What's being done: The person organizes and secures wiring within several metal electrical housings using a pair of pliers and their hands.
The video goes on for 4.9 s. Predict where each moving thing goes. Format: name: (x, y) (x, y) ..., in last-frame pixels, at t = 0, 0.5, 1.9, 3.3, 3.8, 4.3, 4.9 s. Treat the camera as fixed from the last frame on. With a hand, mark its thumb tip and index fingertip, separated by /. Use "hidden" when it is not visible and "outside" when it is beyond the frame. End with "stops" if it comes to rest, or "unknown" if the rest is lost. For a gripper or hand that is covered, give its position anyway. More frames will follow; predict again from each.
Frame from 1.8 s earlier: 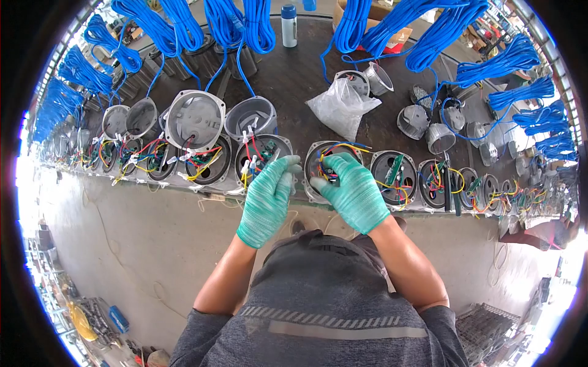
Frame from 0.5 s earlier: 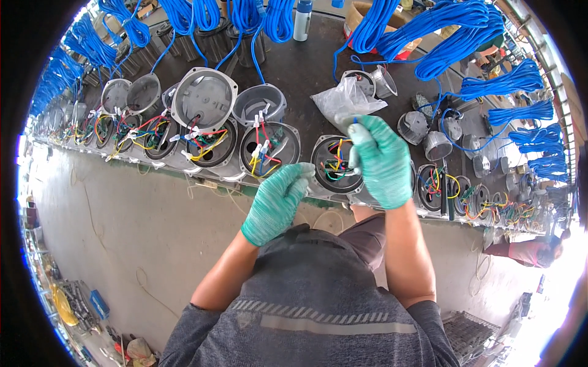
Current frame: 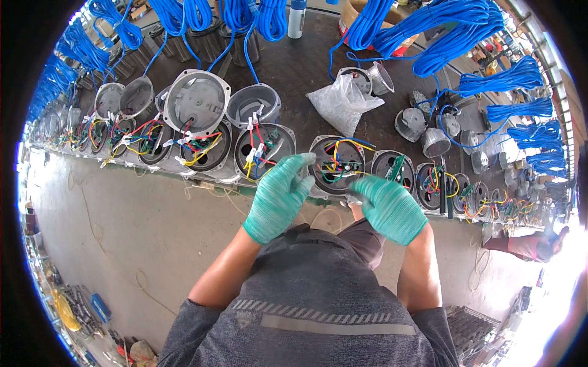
short yellow wire pair: (335, 154) (335, 154) (336, 165) (328, 168) (314, 156) (307, 151) (343, 140)
long yellow wire: (358, 172) (348, 169) (365, 166) (359, 172) (373, 174) stops
left hand: (310, 180)/(311, 159) (309, 178)/(312, 160) (324, 175)/(327, 173) (308, 184)/(310, 168) (312, 165)/(315, 158) (303, 149)/(311, 146) (329, 145)/(334, 142)
right hand: (357, 199)/(355, 191) (357, 160)/(362, 160) (373, 182)/(380, 177) (356, 182)/(357, 185) (389, 155)/(391, 143) (360, 164)/(364, 161) (366, 154)/(367, 148)

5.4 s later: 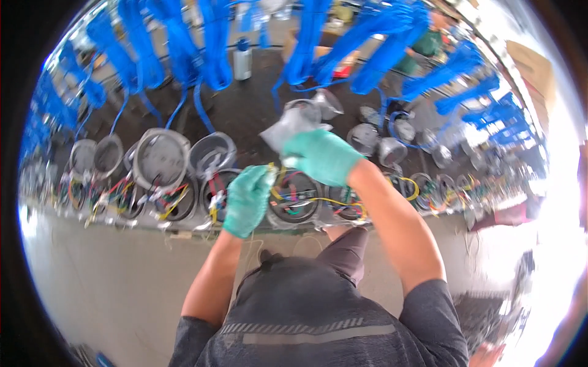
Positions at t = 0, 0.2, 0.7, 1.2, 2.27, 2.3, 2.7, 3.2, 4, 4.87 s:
short yellow wire pair: (274, 172) (284, 170) (291, 175) (291, 176) (302, 178) (301, 178) (298, 177) (289, 177) stops
left hand: (270, 175)/(271, 170) (281, 178)/(282, 169) (289, 181)/(288, 175) (290, 183)/(292, 175) (295, 184)/(295, 178) (296, 184)/(296, 177) (295, 183)/(298, 174) (288, 179)/(291, 171) (290, 182)/(290, 174) (285, 184)/(285, 177)
right hand: (290, 163)/(289, 159) (299, 182)/(298, 178) (307, 179)/(295, 171) (295, 180)/(291, 171) (341, 149)/(340, 143) (342, 148)/(338, 141) (308, 184)/(301, 170) (307, 177)/(292, 171) (296, 172)/(299, 169) (297, 178)/(294, 185)

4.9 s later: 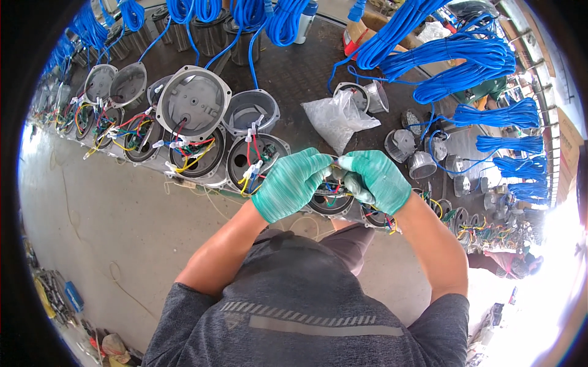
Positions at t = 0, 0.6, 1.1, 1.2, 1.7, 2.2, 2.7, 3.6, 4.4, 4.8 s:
short yellow wire pair: (334, 165) (335, 165) (341, 172) (341, 174) (322, 167) (324, 173) (324, 167) (326, 167) (319, 184) (319, 187)
white wire connector cap: hidden hidden hidden hidden hidden hidden (372, 115) (352, 161) (324, 172) (321, 173)
left hand: (328, 170)/(329, 163) (329, 172)/(332, 163) (337, 182)/(339, 171) (336, 184)/(338, 172) (318, 176)/(317, 168) (320, 181)/(319, 174) (318, 173)/(318, 167) stops
right hand: (343, 168)/(336, 174) (347, 160)/(350, 171) (347, 178)/(345, 168) (348, 173)/(348, 166) (356, 115)/(349, 114) (342, 119)/(338, 116) (372, 118)/(371, 112) (350, 167)/(350, 157) (332, 170)/(335, 158) (416, 229)/(430, 221)

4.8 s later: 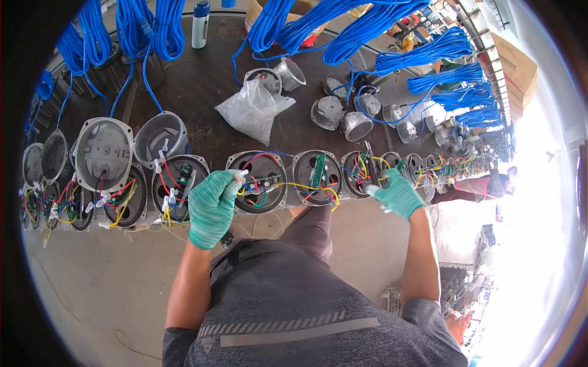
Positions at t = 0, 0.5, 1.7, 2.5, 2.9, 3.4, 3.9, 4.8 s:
black crimping pliers: (374, 169) (440, 156) (262, 181) (369, 153) (348, 181) (336, 185) (329, 216) (329, 216)
left hand: (238, 178)/(239, 172) (238, 180)/(237, 174) (243, 177)/(239, 170) (236, 176)/(234, 172) (233, 179)/(232, 171) (230, 174)/(225, 149) (227, 174)/(226, 156) (227, 176)/(231, 165)
right hand: (368, 191)/(381, 179) (437, 182)/(431, 172) (285, 205)/(275, 162) (345, 160)/(358, 117) (336, 170)/(350, 148) (338, 171)/(348, 163) (273, 192)/(276, 168) (302, 170)/(298, 171)

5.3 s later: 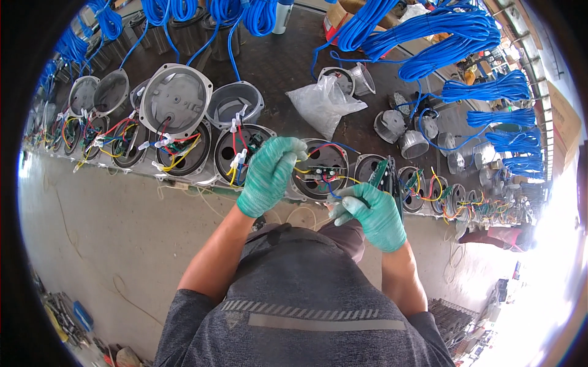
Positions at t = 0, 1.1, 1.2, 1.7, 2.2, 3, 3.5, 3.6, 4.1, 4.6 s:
blue wire pair: (333, 192) (317, 163) (318, 163) (313, 157) (313, 156) (315, 159) stops
left hand: (290, 154)/(300, 150) (310, 159)/(312, 153) (310, 158)/(312, 153) (305, 154)/(312, 139) (309, 160)/(308, 151) (315, 165)/(315, 152) (311, 167)/(310, 157) stops
right hand: (345, 199)/(339, 194) (364, 143)/(368, 135) (355, 154)/(359, 146) (324, 163)/(321, 154) (329, 163)/(320, 155) (324, 160)/(326, 160) (336, 151)/(321, 133) (332, 160)/(314, 154) (332, 145)/(333, 151) (317, 166)/(321, 166)

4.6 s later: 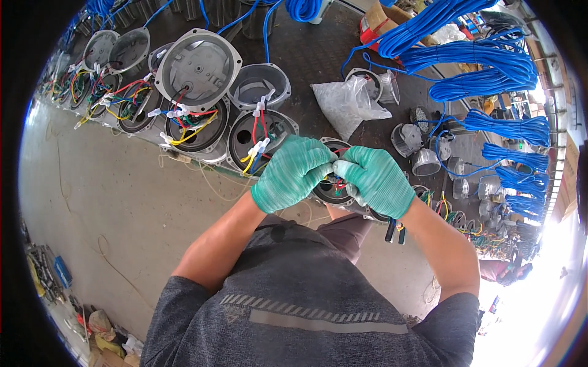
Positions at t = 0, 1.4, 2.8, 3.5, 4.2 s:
white wire connector cap: hidden hidden (376, 110) (349, 153) (338, 158)
right hand: (337, 170)/(340, 170) (352, 103)/(347, 102) (374, 114)/(369, 107) (354, 155)/(350, 144) (411, 166)/(420, 147)

